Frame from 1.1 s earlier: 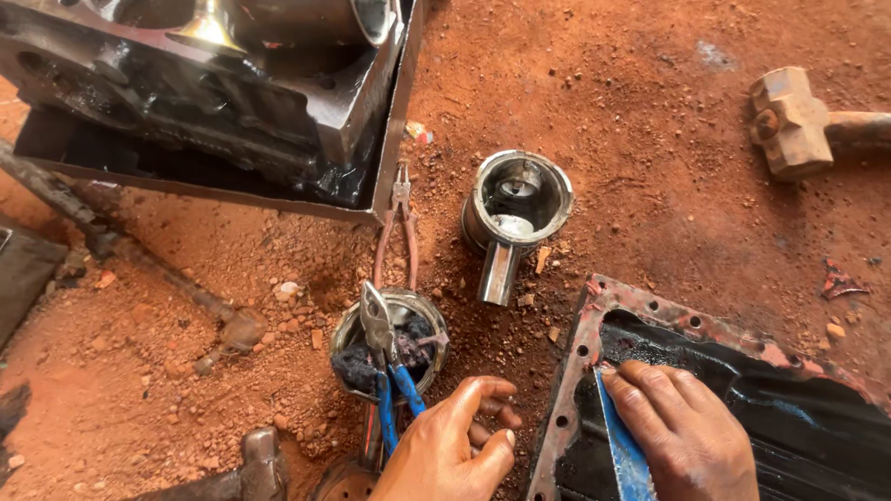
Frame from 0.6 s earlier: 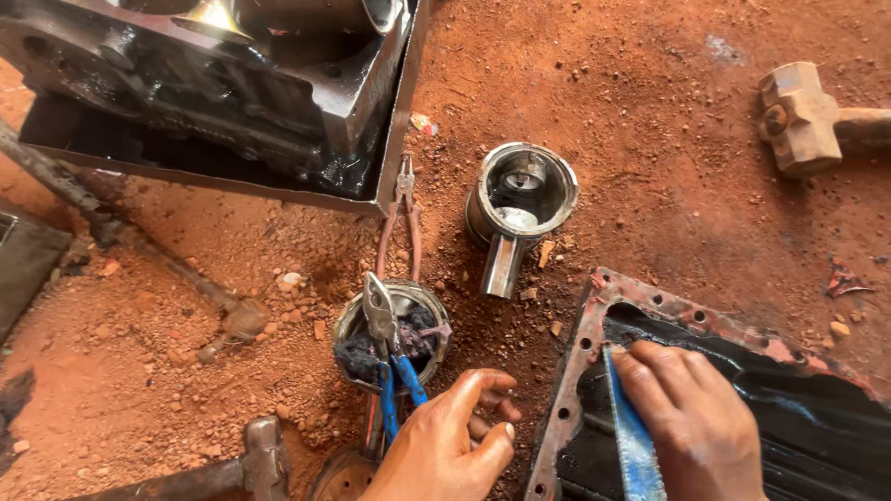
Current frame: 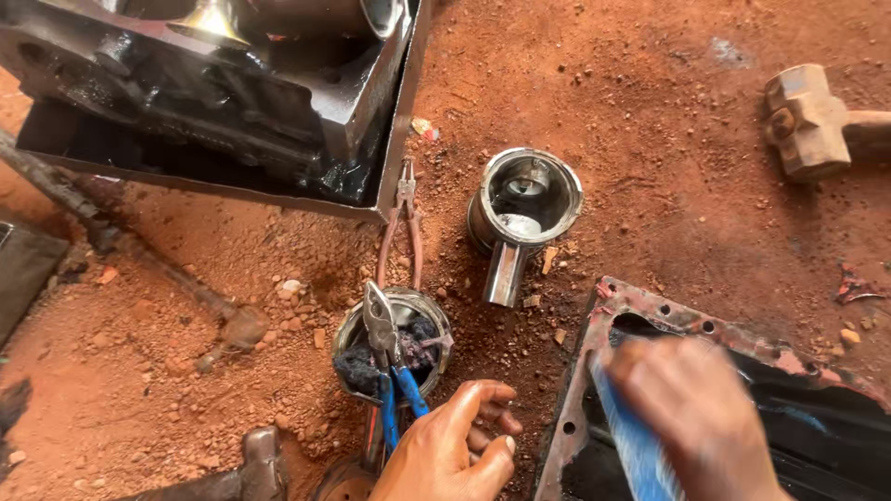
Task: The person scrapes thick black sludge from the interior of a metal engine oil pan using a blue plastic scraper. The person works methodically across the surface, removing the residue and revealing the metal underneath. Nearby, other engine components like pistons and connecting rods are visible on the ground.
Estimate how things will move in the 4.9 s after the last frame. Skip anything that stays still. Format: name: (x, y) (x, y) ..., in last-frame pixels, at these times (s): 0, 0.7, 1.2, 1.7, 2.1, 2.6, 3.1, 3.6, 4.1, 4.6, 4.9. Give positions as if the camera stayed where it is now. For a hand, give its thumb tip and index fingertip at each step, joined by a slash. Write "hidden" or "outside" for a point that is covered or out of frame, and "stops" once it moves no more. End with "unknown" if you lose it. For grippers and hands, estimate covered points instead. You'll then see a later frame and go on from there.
blue hacksaw blade scraper: (638, 448) (643, 432) (670, 393) (821, 318) (856, 361) (881, 381) (798, 333) (883, 367) (777, 330) (714, 281) (598, 431)
left hand: (509, 444)/(510, 391) (502, 445)/(503, 393) (503, 450)/(504, 399) (496, 446)/(501, 395) (500, 445)/(498, 397) (500, 445)/(498, 398) (497, 445)/(492, 396) (495, 440)/(486, 390) (499, 438)/(493, 386) (501, 427)/(487, 378) (513, 420)/(521, 426)
right hand: (639, 404)/(622, 350) (637, 351)/(621, 335) (648, 357)/(628, 324) (685, 310)/(705, 310) (739, 323)/(723, 357) (765, 339)/(738, 386) (686, 305)/(675, 344) (712, 304)/(697, 338) (682, 311)/(678, 371) (607, 298)/(620, 358) (556, 380)/(561, 359)

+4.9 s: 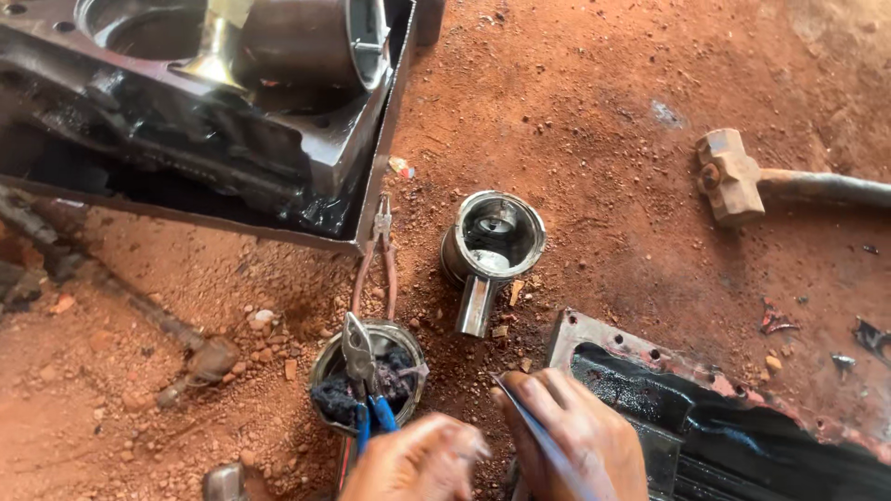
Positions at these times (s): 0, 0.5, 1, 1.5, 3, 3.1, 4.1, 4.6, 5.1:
blue hacksaw blade scraper: (548, 445) (594, 403) (691, 349) (803, 323) (762, 331) (744, 336) (613, 338) (593, 300) hidden
left hand: (472, 441)/(480, 448) (488, 470)/(477, 463) (493, 464)/(479, 456) (475, 443)/(464, 397) (451, 447)/(435, 417) (450, 446)/(435, 416) (452, 453)/(438, 417) (456, 457)/(444, 419) (453, 445)/(443, 398)
right hand: (509, 400)/(514, 380) (588, 367)/(565, 331) (598, 336)/(611, 325) (707, 339)/(706, 354) (668, 344)/(673, 344) (656, 350)/(663, 352) (596, 374)/(595, 357) (597, 356)/(593, 340) (738, 442)/(745, 420)

